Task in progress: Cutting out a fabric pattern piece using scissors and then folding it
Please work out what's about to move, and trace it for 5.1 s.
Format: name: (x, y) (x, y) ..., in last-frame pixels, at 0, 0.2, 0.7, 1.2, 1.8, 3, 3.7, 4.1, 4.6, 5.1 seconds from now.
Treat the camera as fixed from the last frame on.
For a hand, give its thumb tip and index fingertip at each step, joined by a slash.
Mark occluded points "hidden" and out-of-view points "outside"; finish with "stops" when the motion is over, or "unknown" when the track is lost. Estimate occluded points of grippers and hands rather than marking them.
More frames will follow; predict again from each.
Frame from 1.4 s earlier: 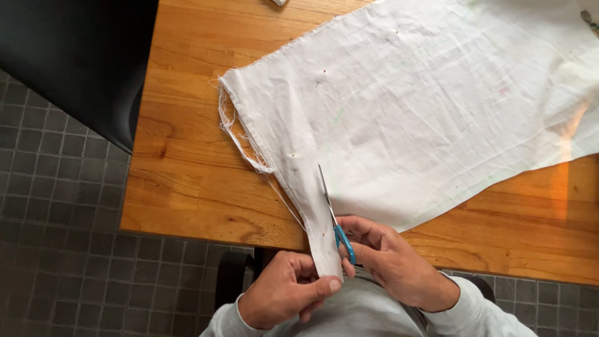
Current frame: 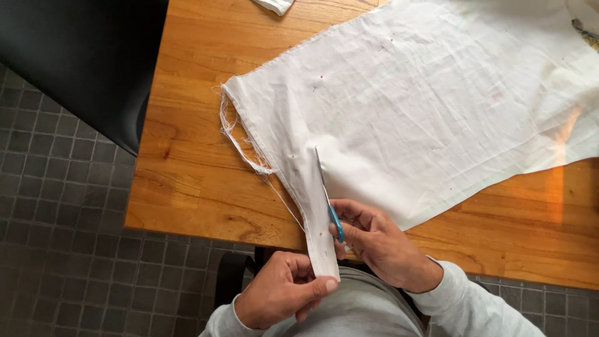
blue-handled scissors: (328, 199) (325, 195) (324, 191) (442, 213) (551, 73) (406, 264) (382, 235) (379, 235) (382, 231) (376, 228)
large pinned white fabric: (416, 112) (417, 113) (417, 111) (415, 116) (425, 118) (457, 129) (448, 118) stops
left hand: (338, 282)/(323, 294) (337, 283)/(320, 296) (336, 284)/(317, 296) (283, 248)/(277, 245) (324, 179)/(319, 114) (381, 256)/(388, 249) (373, 263)/(382, 255) (374, 267)/(382, 258) (373, 268)/(384, 261) (365, 271)/(379, 262)
right hand: (333, 228)/(319, 210) (328, 223)/(315, 205) (327, 220)/(316, 203) (459, 217)/(430, 197) (530, 102)/(553, 85) (433, 296)/(401, 282) (402, 261)/(372, 247) (399, 261)/(371, 243) (396, 257)/(369, 246) (390, 256)/(366, 241)

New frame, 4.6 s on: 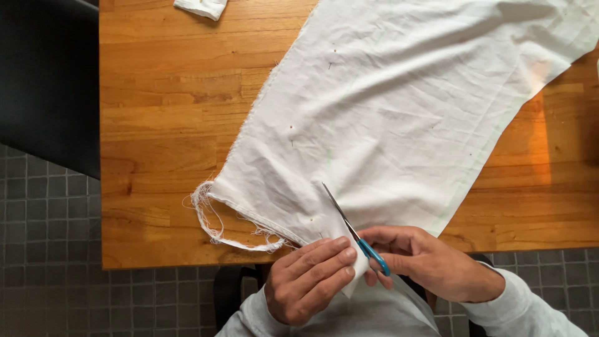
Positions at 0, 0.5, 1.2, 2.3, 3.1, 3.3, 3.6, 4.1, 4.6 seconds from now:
blue-handled scissors: (354, 233) (349, 230) (339, 225) (328, 211) (323, 200) (322, 200) (320, 195) (318, 192) (317, 187)
large pinned white fabric: (398, 109) (396, 109) (388, 113) (383, 112) (376, 117) (374, 117) (375, 117) (382, 118) (381, 118)
left hand: (340, 280)/(353, 270) (331, 286)/(348, 271) (326, 286)/(340, 274) (318, 297)/(339, 283) (314, 302)/(332, 289) (314, 301)/(332, 289) (313, 304)/(332, 292) (314, 307)/(333, 295) (313, 313)/(335, 299)
right hand: (369, 260)/(345, 249) (365, 259)/(343, 244) (351, 255)/(331, 240) (333, 242)/(318, 224) (327, 228)/(315, 212) (329, 230)/(318, 212) (322, 225)/(310, 207) (318, 221)/(308, 203) (314, 214)/(303, 197)

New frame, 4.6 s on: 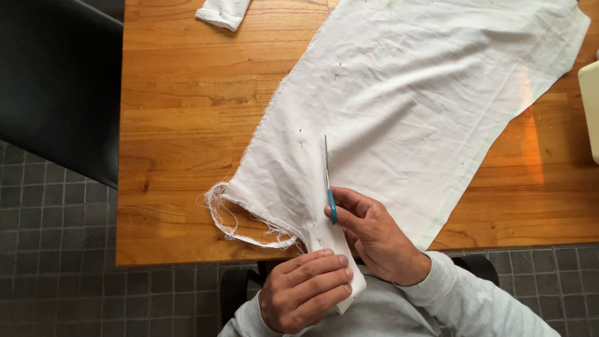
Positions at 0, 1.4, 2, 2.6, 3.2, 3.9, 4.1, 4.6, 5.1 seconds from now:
blue-handled scissors: (328, 184) (374, 256) (479, 81) (414, 122) (426, 189) (411, 234) (435, 201) (339, 124) (345, 141)
large pinned white fabric: (395, 114) (424, 118) (397, 115) (348, 106) (363, 115) (366, 114) (362, 115) (360, 114) (362, 120)
left hand: (332, 299)/(350, 287) (319, 262)/(333, 226) (336, 87)/(333, 47) (286, 106)/(264, 58) (317, 241)/(295, 175) (324, 262)/(305, 236) (250, 245)/(237, 262) (245, 260)/(251, 268) (271, 267)/(264, 288)
right hand: (327, 210)/(314, 195) (397, 282)/(372, 261) (460, 113)/(483, 83) (417, 150)/(418, 119) (439, 219)/(433, 183) (431, 268)/(405, 233) (434, 241)/(419, 201) (343, 150)/(329, 130) (354, 174)/(335, 148)

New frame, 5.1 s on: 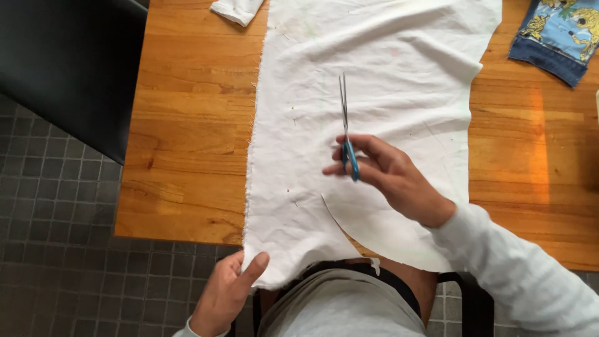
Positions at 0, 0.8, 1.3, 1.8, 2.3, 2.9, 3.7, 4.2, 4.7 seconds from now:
blue-handled scissors: (346, 134) (365, 249) (358, 246) (342, 227) (335, 220) (330, 222) (321, 217) (320, 216) (313, 204)
left hand: (262, 253)/(254, 273) (294, 212)/(289, 215) (292, 216)/(296, 208) (320, 204)/(311, 197) (317, 206)/(312, 199) (318, 209)/(312, 197) (317, 214)/(305, 212) (315, 218)/(307, 213) (309, 229)/(312, 217)
right hand: (351, 167)/(336, 141) (389, 276)/(360, 268) (377, 272)/(347, 261) (357, 252)/(333, 240) (347, 244)/(326, 237) (341, 248)/(323, 241) (329, 245)/(314, 236) (325, 242)/(314, 231) (318, 229)/(306, 216)

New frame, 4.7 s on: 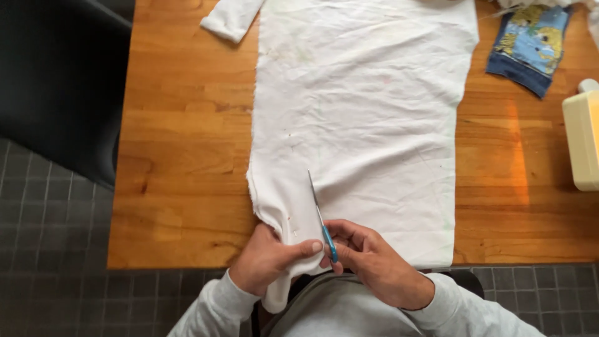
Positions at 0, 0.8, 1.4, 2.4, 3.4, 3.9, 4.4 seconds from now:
blue-handled scissors: (320, 219) (314, 202) (312, 190) (312, 166) (311, 172) (312, 167) (310, 158)
left hand: (320, 245)/(318, 232) (320, 249)/(318, 226) (321, 251)/(314, 208) (316, 252)/(317, 212) (315, 262)/(310, 218) (314, 268)/(305, 225) (310, 276)/(300, 241)
right hand: (328, 244)/(312, 231) (318, 228)/(303, 213) (312, 215)/(298, 202) (311, 191)/(297, 178) (313, 196)/(300, 187) (312, 192)/(298, 180) (310, 183)/(298, 173)

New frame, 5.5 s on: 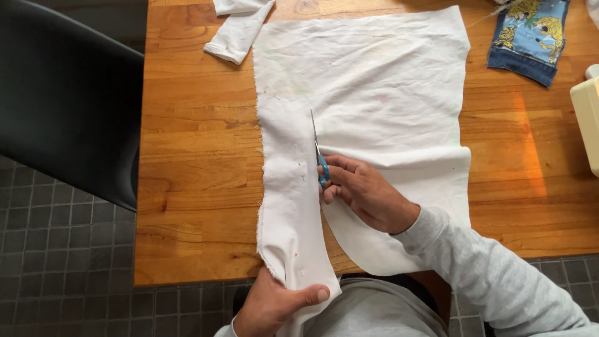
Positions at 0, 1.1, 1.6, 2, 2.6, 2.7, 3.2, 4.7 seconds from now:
blue-handled scissors: (318, 153) (317, 129) (318, 125) (315, 119) (317, 114) (318, 119) (324, 123) (309, 113)
large pinned white fabric: (363, 152) (363, 148) (360, 147) (361, 150) (362, 142) (364, 141) (366, 135) (354, 121)
left hand: (328, 290)/(313, 247) (329, 293)/(312, 249) (323, 292)/(305, 257) (317, 299)/(296, 262) (271, 285)/(226, 267) (265, 251)/(220, 234) (306, 134)/(303, 123) (302, 117)/(302, 116)
right hand: (319, 171)/(311, 170) (322, 149)/(313, 151) (327, 141)/(315, 149) (337, 130)/(322, 144) (340, 126)/(316, 134) (340, 129)/(317, 136) (343, 132)/(324, 136) (326, 125)/(314, 130)

